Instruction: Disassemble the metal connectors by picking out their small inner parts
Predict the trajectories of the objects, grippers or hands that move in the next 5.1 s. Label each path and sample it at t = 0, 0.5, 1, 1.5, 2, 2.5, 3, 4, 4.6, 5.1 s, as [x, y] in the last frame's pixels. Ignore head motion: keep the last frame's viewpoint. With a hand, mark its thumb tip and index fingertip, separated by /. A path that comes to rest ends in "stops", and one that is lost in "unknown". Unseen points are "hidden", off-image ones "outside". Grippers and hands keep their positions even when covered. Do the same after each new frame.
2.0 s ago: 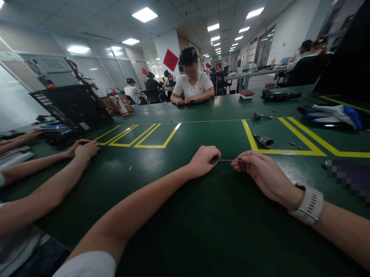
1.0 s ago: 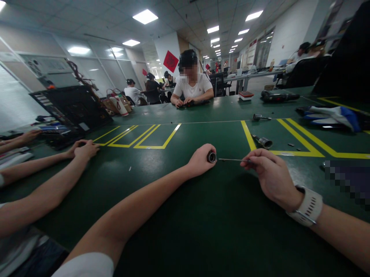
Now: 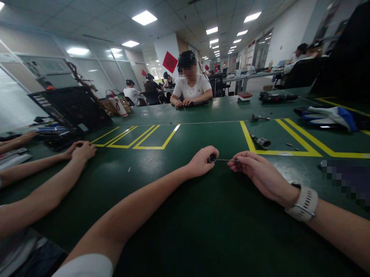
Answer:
purple-handled screwdriver: [234, 161] [234, 159] [237, 163] [235, 164] [236, 164] [237, 164] [241, 164] [235, 170] [236, 163] [245, 155]
left hand: [212, 163]/[216, 160] [212, 161]/[217, 160] [213, 159]/[217, 160] [213, 160]/[217, 160] [213, 160]/[218, 159] [213, 160]/[217, 159] [213, 160]/[218, 158] [220, 167]/[218, 165] [223, 167]/[218, 163] [225, 167]/[220, 162]
right hand: [237, 156]/[234, 159] [237, 155]/[235, 157] [234, 161]/[231, 164] [234, 163]/[230, 166] [234, 163]/[231, 166] [235, 163]/[231, 166] [240, 161]/[237, 165] [233, 172]/[229, 174] [240, 159]/[238, 160] [253, 151]/[252, 152]

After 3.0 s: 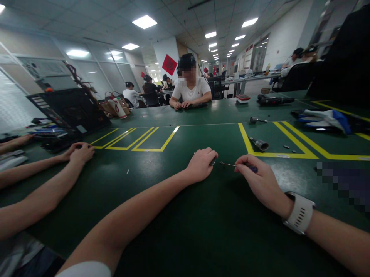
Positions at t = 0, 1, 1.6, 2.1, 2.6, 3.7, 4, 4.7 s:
purple-handled screwdriver: [239, 166] [233, 173] [234, 166] [244, 158] [228, 154] [195, 153] [197, 153] [199, 156]
cylindrical metal connector: [213, 162] [214, 166] [212, 164] [216, 164] [216, 155] [210, 154] [225, 145] [239, 142]
left hand: [212, 163]/[216, 161] [219, 170]/[216, 168] [221, 169]/[217, 166] [224, 169]/[219, 164] [222, 160]/[224, 150] [191, 140]/[195, 145] [192, 141]/[197, 147] [195, 142]/[199, 148]
right hand: [238, 164]/[235, 168] [231, 174]/[227, 176] [238, 161]/[236, 163] [251, 154]/[250, 155] [222, 154]/[218, 151] [213, 159]/[210, 160] [225, 149]/[225, 150] [239, 143]/[241, 147]

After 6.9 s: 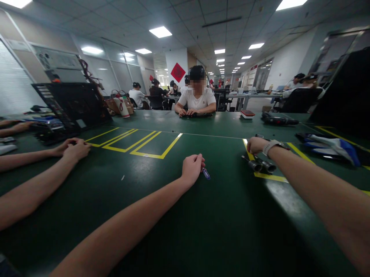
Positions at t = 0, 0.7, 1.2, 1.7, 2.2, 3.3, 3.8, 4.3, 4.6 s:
purple-handled screwdriver: [205, 172] [200, 168] [201, 168] [201, 168] [202, 169] [233, 181] [259, 183] [245, 196] [248, 202]
metal connector with thin shaft: [261, 139] [261, 139] [261, 139] [242, 142] [219, 147] [218, 172] [211, 172] [211, 175] [211, 176]
small metal ring: hidden hidden [220, 203] [220, 203] [220, 203] [220, 203] [220, 203] [220, 203] [232, 212]
left hand: [201, 155]/[204, 162] [196, 153]/[200, 158] [196, 153]/[200, 159] [196, 154]/[201, 158] [199, 155]/[202, 159] [217, 161]/[223, 170] [212, 164]/[211, 164] [213, 165]/[212, 173] [211, 167]/[213, 166]

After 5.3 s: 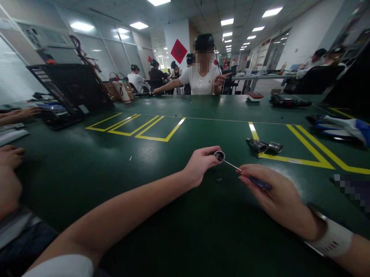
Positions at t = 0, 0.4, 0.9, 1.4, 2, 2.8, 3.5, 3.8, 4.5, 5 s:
purple-handled screwdriver: [244, 173] [240, 178] [237, 180] [236, 181] [236, 181] [240, 178] [252, 174] [249, 169] [241, 183] [241, 177]
small metal ring: [217, 180] [217, 180] [217, 180] [217, 180] [217, 180] [217, 180] [217, 180] [217, 180] [222, 173] hidden
right hand: [244, 181]/[237, 175] [243, 188]/[234, 184] [242, 190]/[232, 186] [239, 192]/[230, 187] [240, 192]/[230, 187] [241, 186]/[234, 184] [247, 173]/[246, 173] [247, 162]/[246, 165] [240, 186]/[238, 186] [241, 184]/[234, 183]

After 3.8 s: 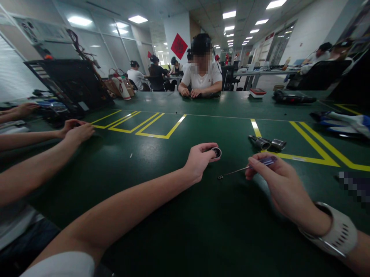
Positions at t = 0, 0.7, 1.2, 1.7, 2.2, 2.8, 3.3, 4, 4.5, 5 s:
purple-handled screwdriver: [251, 166] [243, 180] [243, 174] [241, 175] [252, 175] [247, 174] [256, 171] [244, 172] stops
metal connector with thin shaft: [216, 153] [215, 153] [220, 156] [221, 157] [219, 156] [217, 153] [219, 153] [223, 156] [219, 158] [220, 157]
small metal ring: [219, 178] [224, 170] hidden hidden hidden hidden hidden hidden hidden hidden
small metal ring: [222, 177] [222, 177] [222, 177] [222, 177] [222, 177] [222, 177] [224, 160] hidden hidden hidden
left hand: [217, 153]/[218, 146] [216, 153]/[218, 146] [222, 156]/[224, 147] [223, 156]/[227, 149] [221, 155]/[223, 148] [219, 156]/[220, 144] [220, 157]/[218, 147] [224, 157]/[225, 149] stops
right hand: [249, 159]/[248, 162] [242, 184]/[239, 183] [243, 182]/[236, 181] [243, 183]/[234, 183] [247, 178]/[244, 177] [245, 170]/[244, 174] [254, 174]/[250, 172] [243, 180]/[237, 177] [241, 182]/[234, 180] [241, 182]/[233, 178]

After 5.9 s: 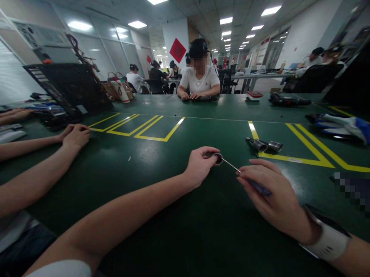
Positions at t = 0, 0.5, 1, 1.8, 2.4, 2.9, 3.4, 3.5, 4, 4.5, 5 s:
purple-handled screwdriver: [243, 175] [250, 170] [249, 170] [242, 171] [244, 171] [240, 161] [243, 160] [242, 162] [246, 164] stops
metal connector with thin shaft: [216, 158] [209, 151] [212, 161] [213, 162] [214, 163] [215, 157] [218, 158] stops
left hand: [219, 156]/[221, 150] [216, 160]/[212, 149] [223, 168]/[217, 165] [223, 165]/[218, 166] [222, 166]/[217, 166] [220, 160]/[221, 159] [222, 160]/[224, 160] [222, 160]/[224, 160] [222, 160]/[222, 155] [225, 162]/[224, 159] [223, 162]/[225, 160]
right hand: [243, 183]/[237, 180] [246, 163]/[254, 170] [248, 168]/[239, 168] [242, 169]/[231, 168] [241, 168]/[231, 167] [240, 159]/[233, 158] [243, 159]/[238, 158] [244, 159]/[238, 160] [248, 160]/[243, 162] [244, 162]/[236, 161] [245, 160]/[236, 161]

